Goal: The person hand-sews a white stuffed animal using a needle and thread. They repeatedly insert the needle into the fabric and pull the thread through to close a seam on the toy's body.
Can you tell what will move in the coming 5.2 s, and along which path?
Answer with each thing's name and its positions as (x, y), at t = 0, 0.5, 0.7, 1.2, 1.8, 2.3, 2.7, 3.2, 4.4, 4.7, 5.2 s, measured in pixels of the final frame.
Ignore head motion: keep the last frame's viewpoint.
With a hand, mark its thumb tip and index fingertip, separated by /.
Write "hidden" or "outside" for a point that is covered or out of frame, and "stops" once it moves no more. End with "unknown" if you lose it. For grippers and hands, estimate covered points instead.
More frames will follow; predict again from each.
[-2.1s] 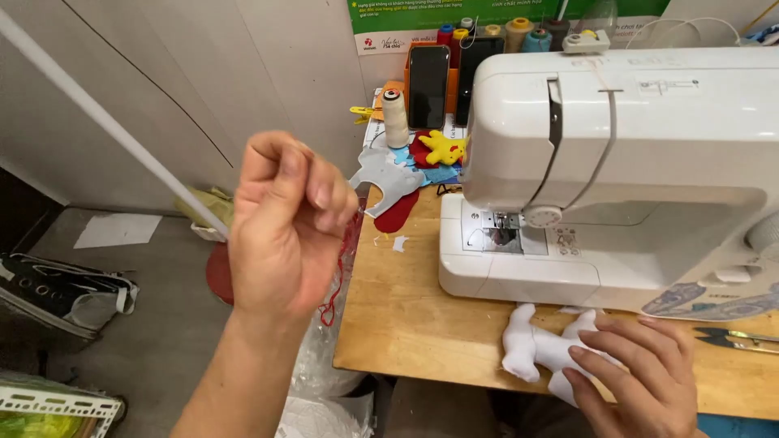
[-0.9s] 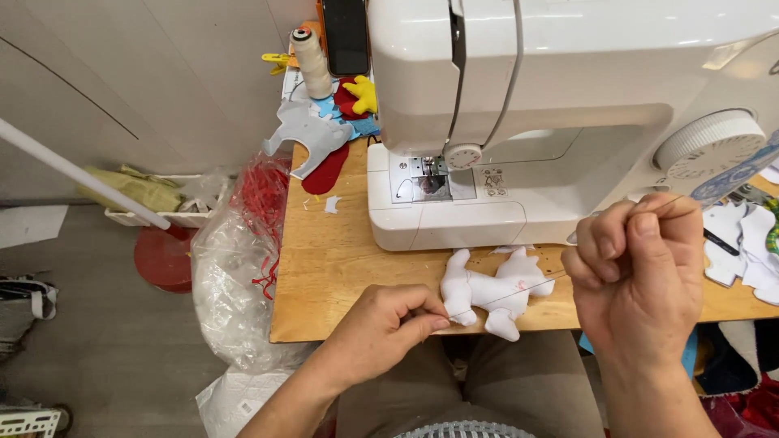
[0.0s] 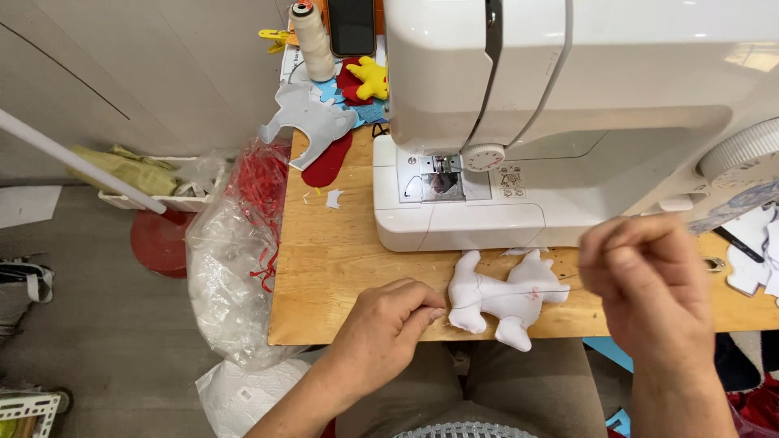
white stuffed animal toy: (503, 298) (503, 298) (503, 298) (503, 298) (503, 298) (503, 298) (503, 298) (503, 298) (548, 309) (548, 332) (534, 343)
sewing needle with dark thread: (576, 273) (489, 324) (508, 333) hidden hidden (507, 330) (513, 350) (532, 353) hidden hidden (612, 333)
left hand: (437, 310)/(438, 316) (473, 315)/(474, 320) (465, 310)/(465, 305) (496, 327)/(508, 322) (488, 307)/(500, 315) (489, 309)/(497, 314) (509, 354)/(473, 345) (515, 358)/(499, 295) (514, 333)/(520, 288) (527, 375)/(530, 290) (518, 399)/(514, 273)
right hand: (616, 256)/(618, 254) (512, 337)/(510, 348) (541, 335)/(536, 341) (531, 349)/(530, 357) (504, 351)/(505, 359) (523, 352)/(530, 361) (529, 358)/(539, 365) (544, 355)/(552, 362) (576, 328)/(566, 336) (572, 337)/(562, 339) (633, 337)/(626, 331)

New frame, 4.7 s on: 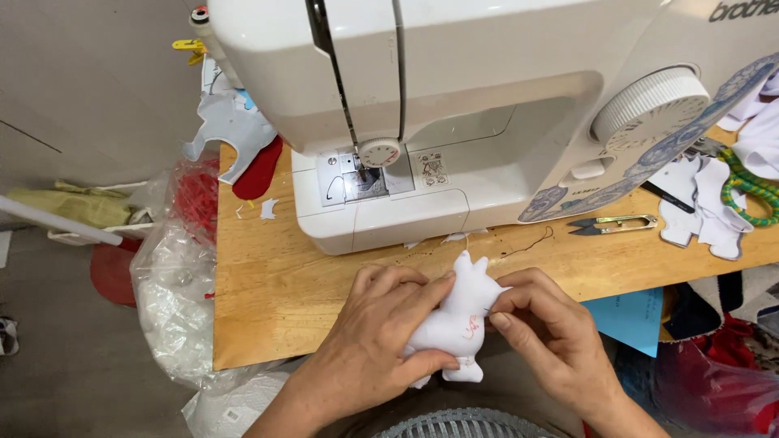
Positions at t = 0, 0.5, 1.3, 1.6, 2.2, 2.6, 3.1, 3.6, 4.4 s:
white stuffed animal toy: (453, 324) (435, 338) (428, 338) (427, 338) (432, 343) (433, 332) (428, 286) (422, 346) (420, 358)
sewing needle with dark thread: hidden (530, 311) (468, 308) (466, 307) (475, 311) (474, 304) (462, 276) (458, 313) (457, 327)
left hand: (459, 363)/(453, 278) (451, 389)/(429, 265) (457, 394)/(424, 283) (454, 393)/(425, 283) (460, 399)/(432, 282) (460, 389)/(434, 276) (442, 322)/(434, 253) (433, 325)/(444, 304) (439, 334)/(446, 317)
right hand: (499, 319)/(493, 322) (549, 312)/(542, 307) (511, 313)/(487, 299) (514, 315)/(486, 299) (509, 317)/(487, 307) (504, 305)/(484, 303) (484, 275)/(469, 272) (480, 307)/(465, 311) (487, 325)/(468, 320)

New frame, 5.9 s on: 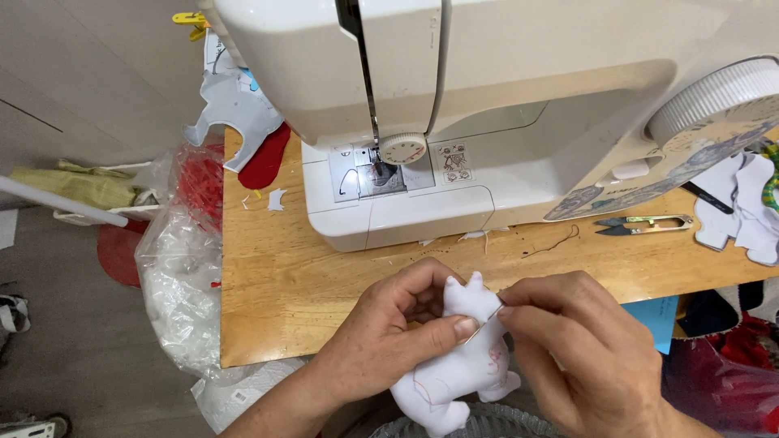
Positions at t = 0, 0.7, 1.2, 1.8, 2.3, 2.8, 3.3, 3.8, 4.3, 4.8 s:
white stuffed animal toy: (460, 360) (465, 361) (472, 356) (473, 381) (468, 392) (467, 397) (471, 402) (474, 398) (476, 406) (478, 410)
sewing needle with dark thread: (486, 322) (487, 344) hidden hidden (512, 331) (506, 348) (512, 362) (512, 361) (519, 372) (521, 375)
left hand: (473, 328)/(464, 311) (485, 320)/(462, 315) (479, 318)/(459, 311) (482, 351)/(480, 328) (485, 361)/(477, 338) (487, 365)/(479, 346) (494, 373)/(478, 356) (496, 372)/(482, 355) (501, 382)/(487, 364) (503, 382)/(487, 368)
right hand: (523, 319)/(504, 318) (491, 351)/(478, 360) unknown

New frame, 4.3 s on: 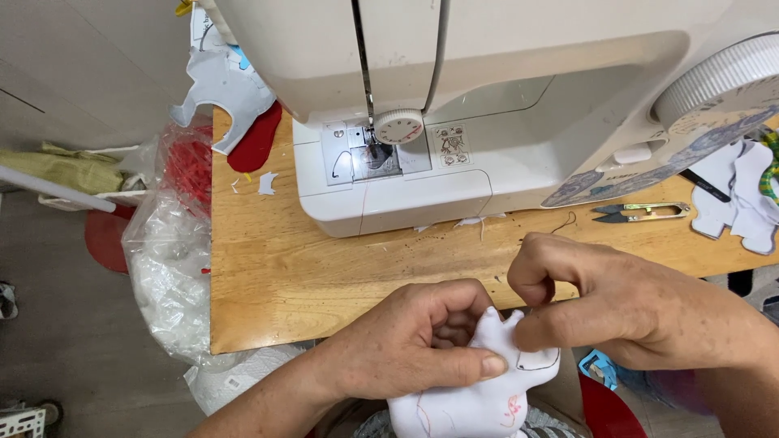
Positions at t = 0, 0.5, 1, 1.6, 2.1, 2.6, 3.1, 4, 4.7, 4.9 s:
white stuffed animal toy: (475, 391) (476, 394) (477, 394) (476, 397) (473, 384) (472, 382) (482, 408) (473, 398) (462, 364) (461, 363)
sewing needle with dark thread: (519, 356) (521, 359) (522, 359) (520, 365) (509, 342) (508, 337) (520, 391) hidden (503, 345) (500, 343)
left hand: (501, 366)/(486, 348) (502, 367)/(486, 352) (504, 369)/(483, 352) (502, 371)/(488, 355) (496, 356)/(477, 339) (497, 354)/(481, 340) (505, 386)/(493, 368) (487, 376)/(480, 350) (466, 347)/(459, 313) (465, 344)/(456, 313)
right hand: (555, 299)/(522, 350) (546, 307)/(517, 349) (569, 294)/(522, 350) (549, 310)/(515, 361) (546, 337)/(518, 341) (545, 378)/(517, 352) (538, 360)/(511, 358) (575, 386)/(581, 393) (532, 334)/(511, 345) (534, 336)/(511, 344)

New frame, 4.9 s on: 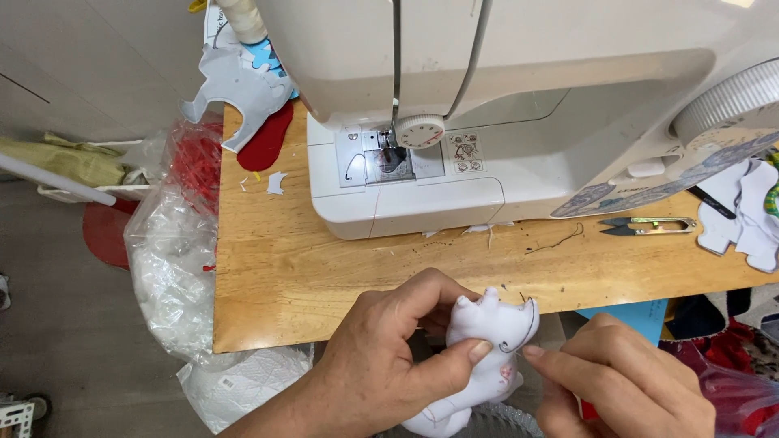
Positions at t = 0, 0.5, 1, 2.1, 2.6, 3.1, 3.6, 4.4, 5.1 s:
white stuffed animal toy: (475, 370) (474, 364) (471, 358) (471, 363) (470, 363) (471, 358) (474, 356) (482, 352) (466, 382)
sewing needle with dark thread: (514, 352) (511, 342) (507, 335) (507, 340) (503, 340) (502, 333) (503, 329) (494, 303) (542, 268)
left hand: (479, 352)/(469, 320) (475, 343)/(462, 316) (473, 337)/(460, 311) (481, 329)/(459, 319) (478, 327)/(462, 315) (476, 320)/(457, 315) (479, 316)/(463, 308) (489, 339)/(481, 307) (475, 356)/(469, 335)
right hand: (548, 345)/(524, 352) (528, 344)/(523, 347) (518, 344)/(517, 347) (521, 352)/(516, 352) (520, 352)/(511, 348) (524, 346)/(510, 343) (526, 343)/(516, 337) (512, 328)/(533, 319) (568, 263)/(564, 265)

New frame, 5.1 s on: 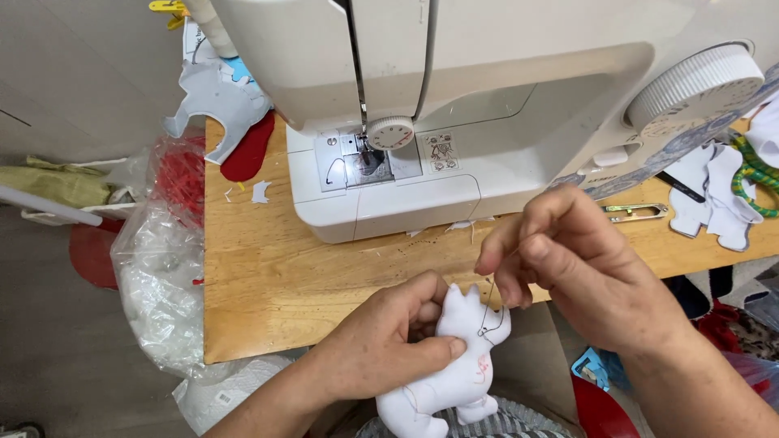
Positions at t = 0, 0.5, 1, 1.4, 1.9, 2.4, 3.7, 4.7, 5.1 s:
white stuffed animal toy: (450, 371) (449, 370) (448, 373) (454, 385) (457, 387) (456, 396) (451, 384) (463, 354) (459, 357)
sewing needle with dark thread: (511, 254) (500, 298) (489, 339) (522, 355) (515, 352) hidden (497, 353) (487, 314) (481, 321)
left hand: (458, 346)/(452, 326) (458, 346)/(453, 325) (466, 346)/(453, 327) (472, 360)/(464, 343) (468, 360)/(469, 341) (470, 371)/(472, 351) (461, 365)/(461, 338) (461, 331)/(449, 311) (456, 311)/(435, 323)
right hand: (534, 248)/(530, 250) (546, 276)/(546, 280) (510, 332)/(500, 337) (537, 339)/(531, 354) (532, 345)/(535, 358) (670, 242)/(680, 221) (517, 358)/(516, 350) (494, 330)/(498, 324) (488, 337)/(492, 331)

